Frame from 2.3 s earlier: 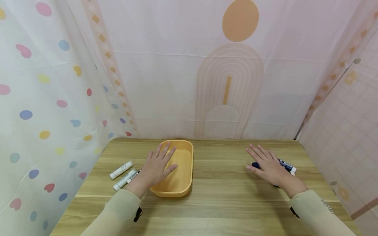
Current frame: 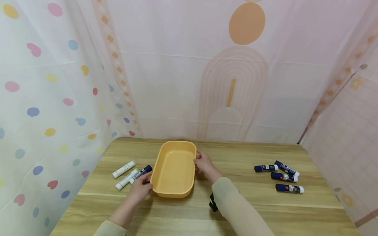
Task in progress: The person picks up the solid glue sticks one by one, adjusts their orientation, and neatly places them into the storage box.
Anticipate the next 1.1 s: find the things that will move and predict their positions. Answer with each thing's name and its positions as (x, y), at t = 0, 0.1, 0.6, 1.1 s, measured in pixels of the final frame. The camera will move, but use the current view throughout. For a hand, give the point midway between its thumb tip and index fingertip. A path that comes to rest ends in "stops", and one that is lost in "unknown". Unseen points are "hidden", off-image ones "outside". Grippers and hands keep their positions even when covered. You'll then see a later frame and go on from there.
left hand: (144, 178) (144, 178) (141, 176) (149, 186)
right hand: (186, 154) (187, 155) (190, 151) (183, 146)

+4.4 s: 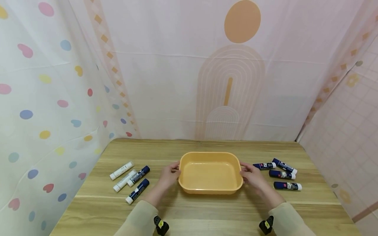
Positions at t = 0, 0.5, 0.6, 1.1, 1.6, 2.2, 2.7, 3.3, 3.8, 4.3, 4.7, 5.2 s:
white glue stick: (125, 181) (125, 181) (125, 181) (125, 181) (125, 181) (125, 181) (125, 181) (126, 179) (126, 167) (142, 165) (156, 165) (189, 162)
left hand: (172, 165) (172, 166) (172, 166) (173, 165) (172, 166) (143, 164) (120, 173) (119, 174) (121, 162) (134, 159) (148, 158) (180, 156)

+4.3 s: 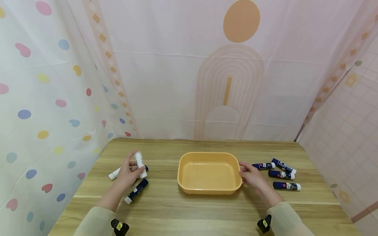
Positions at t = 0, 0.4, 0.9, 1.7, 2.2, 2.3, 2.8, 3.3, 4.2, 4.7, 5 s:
white glue stick: (141, 165) (155, 165) (188, 162) (218, 169) (226, 172) (227, 173) (229, 175) (231, 176) stops
left hand: (133, 158) (147, 158) (179, 156) (210, 163) (218, 166) (219, 166) (222, 169) (223, 170) (212, 163) (170, 153) (145, 157)

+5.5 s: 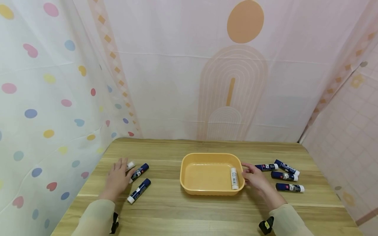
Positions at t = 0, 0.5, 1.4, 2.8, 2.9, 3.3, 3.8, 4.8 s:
white glue stick: (128, 167) (128, 167) (126, 164) (153, 160) (157, 160) (173, 161) (189, 163) (216, 174)
left hand: (124, 162) (121, 163) (119, 160) (145, 152) (149, 152) (164, 152) (182, 155) (208, 166)

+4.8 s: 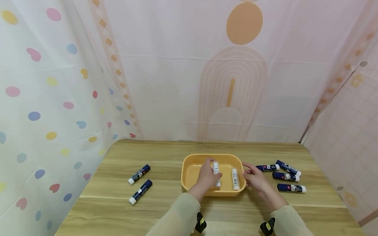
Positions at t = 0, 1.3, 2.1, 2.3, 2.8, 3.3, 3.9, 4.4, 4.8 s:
white glue stick: (217, 174) (228, 178) stops
left hand: (209, 166) (221, 172) (217, 169) (215, 168) (205, 164) (186, 161) (153, 172) (141, 183) (140, 185)

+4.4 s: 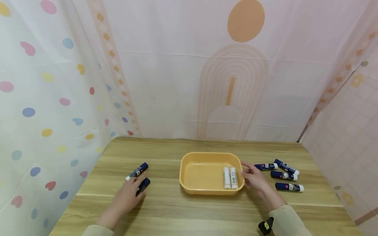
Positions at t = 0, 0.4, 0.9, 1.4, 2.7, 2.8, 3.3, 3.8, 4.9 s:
dark blue glue stick: (141, 188) (141, 188) (142, 183) (151, 176) (173, 164) (176, 163) (191, 164) (204, 167) (221, 175)
left hand: (138, 181) (137, 183) (137, 177) (146, 169) (167, 157) (170, 156) (186, 158) (198, 161) (215, 170)

